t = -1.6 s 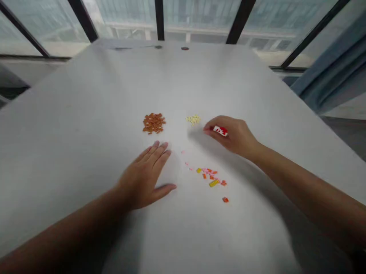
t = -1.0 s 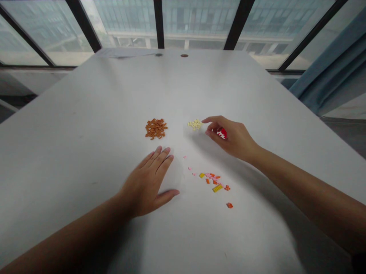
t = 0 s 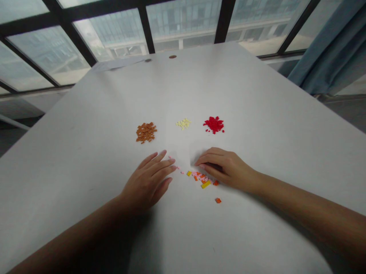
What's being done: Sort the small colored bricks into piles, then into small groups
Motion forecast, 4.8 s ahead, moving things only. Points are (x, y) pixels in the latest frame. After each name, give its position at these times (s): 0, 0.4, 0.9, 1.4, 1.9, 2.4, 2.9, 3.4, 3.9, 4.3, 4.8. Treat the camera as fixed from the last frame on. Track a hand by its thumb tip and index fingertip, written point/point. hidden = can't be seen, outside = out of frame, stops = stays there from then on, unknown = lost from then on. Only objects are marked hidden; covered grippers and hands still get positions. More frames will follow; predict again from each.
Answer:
small yellow square brick: (189, 174) (189, 174) (189, 174) (189, 174) (189, 174) (189, 174) (189, 174) (189, 174) (188, 177) (158, 174) (176, 178)
tiny pink brick: (170, 158) hidden hidden hidden hidden hidden hidden hidden (117, 165) stops
tiny pink brick: (178, 167) (178, 167) (178, 167) (180, 170) (144, 164) hidden hidden hidden (141, 163) hidden hidden
tiny pink brick: (182, 173) (182, 173) (182, 173) (182, 173) (182, 173) (182, 173) (148, 161) hidden hidden hidden hidden
left hand: (168, 176)/(177, 169) (156, 170)/(165, 159) (139, 159)/(144, 158) (177, 168)/(178, 169) (141, 161)/(141, 163) (180, 173)/(181, 171) (145, 159)/(147, 160) (156, 166)/(158, 165) (184, 175)/(186, 175) (153, 173)/(155, 173) (154, 176)/(160, 171)
right hand: (202, 166)/(195, 169) (203, 166)/(196, 169) (201, 166)/(196, 169) (201, 166)/(195, 170) (201, 171)/(195, 170) (198, 173)/(193, 171) (204, 170)/(197, 170) (206, 185)/(204, 185) stops

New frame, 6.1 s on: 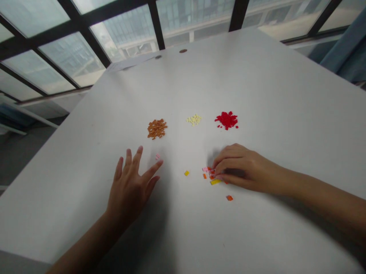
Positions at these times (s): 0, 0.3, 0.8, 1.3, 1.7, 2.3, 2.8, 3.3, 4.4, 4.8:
left hand: (154, 175)/(160, 161) (152, 172)/(157, 162) (163, 172)/(166, 168) (203, 168)/(204, 167) (201, 169)/(201, 168) (156, 149)/(157, 151) (176, 160)/(177, 161) (199, 165)/(200, 167) (150, 160)/(145, 160) (154, 152)/(151, 151)
right hand: (218, 176)/(215, 177) (217, 176)/(215, 177) (216, 166)/(208, 168) (219, 164)/(213, 166) stops

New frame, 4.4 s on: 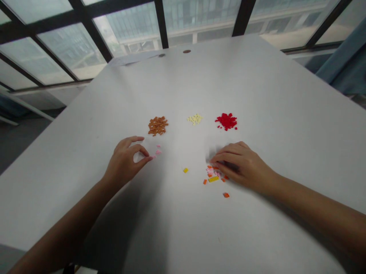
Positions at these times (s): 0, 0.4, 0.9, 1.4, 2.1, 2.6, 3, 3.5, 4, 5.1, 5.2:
left hand: (150, 156)/(144, 156) (154, 149)/(151, 147) (157, 148)/(156, 147) (166, 159)/(166, 157) (172, 165)/(173, 169) (151, 146)/(153, 147) (161, 152)/(163, 149) (168, 156)/(170, 154) (184, 167)/(186, 167) (160, 148)/(160, 149) (159, 148)/(159, 148)
right hand: (216, 163)/(212, 165) (215, 163)/(212, 164) (215, 163)/(211, 164) (215, 164)/(212, 165) (208, 158)/(206, 161) (176, 152)/(172, 154) (188, 147)/(184, 151) (215, 167)/(214, 168) (210, 169)/(209, 170) (222, 158)/(219, 157) (222, 158)/(218, 158)

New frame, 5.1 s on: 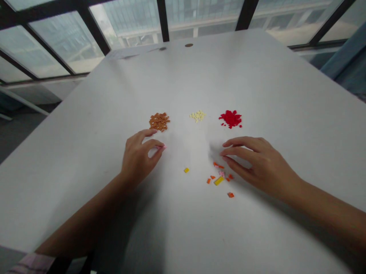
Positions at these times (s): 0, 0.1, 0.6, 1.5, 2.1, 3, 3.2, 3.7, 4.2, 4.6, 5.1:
left hand: (161, 146)/(162, 147) (161, 145)/(161, 146) (163, 148)/(164, 148) (165, 151)/(167, 151) (172, 154)/(173, 155) (192, 162)/(194, 163) (163, 143)/(163, 143) (162, 145)/(163, 143) (180, 157)/(181, 157) (188, 164)/(190, 165) (206, 172)/(207, 177)
right hand: (227, 157)/(224, 155) (227, 157)/(223, 157) (222, 168)/(218, 167) (222, 172)/(217, 173) (221, 166)/(219, 168) (217, 168)/(214, 169) (225, 158)/(219, 158) (229, 157)/(222, 158) (217, 164)/(216, 164) (216, 164)/(212, 166) (215, 170)/(209, 174)

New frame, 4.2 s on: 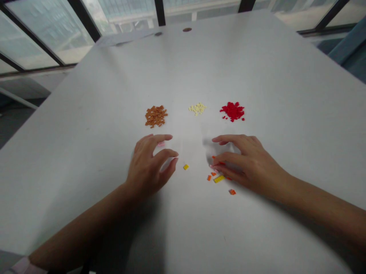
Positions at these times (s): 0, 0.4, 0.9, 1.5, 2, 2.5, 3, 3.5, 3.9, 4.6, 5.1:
small orange brick: (214, 158) (214, 158) (214, 158) (214, 158) (214, 158) (214, 158) (214, 158) (214, 158) (214, 158) (211, 164) (198, 137)
long yellow brick: (219, 178) (219, 178) (219, 178) (223, 190) (216, 186) stops
left hand: (173, 156)/(175, 156) (183, 165)/(185, 166) (202, 177)/(202, 183) (152, 144)/(151, 145) (157, 148)/(158, 149) (188, 169)/(191, 173) (198, 172)/(200, 178) (150, 144)/(150, 145) (152, 145)/(152, 142) (157, 150)/(163, 149) (157, 152)/(163, 148)
right hand: (216, 163)/(214, 163) (214, 164)/(210, 166) (213, 173)/(205, 176) (221, 181)/(217, 182) (222, 180)/(219, 175) (216, 167)/(212, 168) (211, 170)/(208, 171) (221, 161)/(216, 161) (220, 161)/(216, 161) (218, 164)/(210, 166) (203, 137)/(199, 139)

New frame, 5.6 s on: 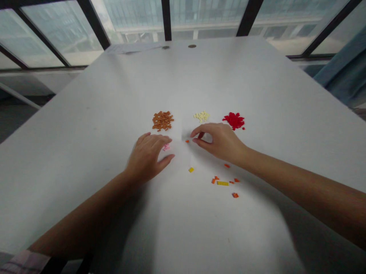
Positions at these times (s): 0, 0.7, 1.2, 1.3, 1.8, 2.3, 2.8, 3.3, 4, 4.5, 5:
small orange brick: (227, 166) (201, 142) (188, 142) stops
small orange brick: (237, 180) (237, 180) (237, 180) (237, 180) (213, 155) (191, 141) stops
thin orange brick: (232, 183) (232, 183) (232, 183) (232, 183) (232, 183) (232, 183) (231, 182) (193, 140) (189, 138) stops
small orange brick: (217, 177) (217, 177) (217, 177) (217, 177) (217, 177) (217, 177) (217, 177) (217, 177) (214, 177) (194, 148) (192, 141)
right hand: (197, 138)/(192, 139) (205, 141)/(201, 143) (211, 152)/(209, 155) (226, 170)/(226, 172) (216, 153)/(215, 158) (201, 140)/(194, 142) (231, 178)/(234, 186) (196, 141)/(193, 143) (217, 175)/(214, 182) (198, 149)/(194, 151) (206, 172)/(204, 173)

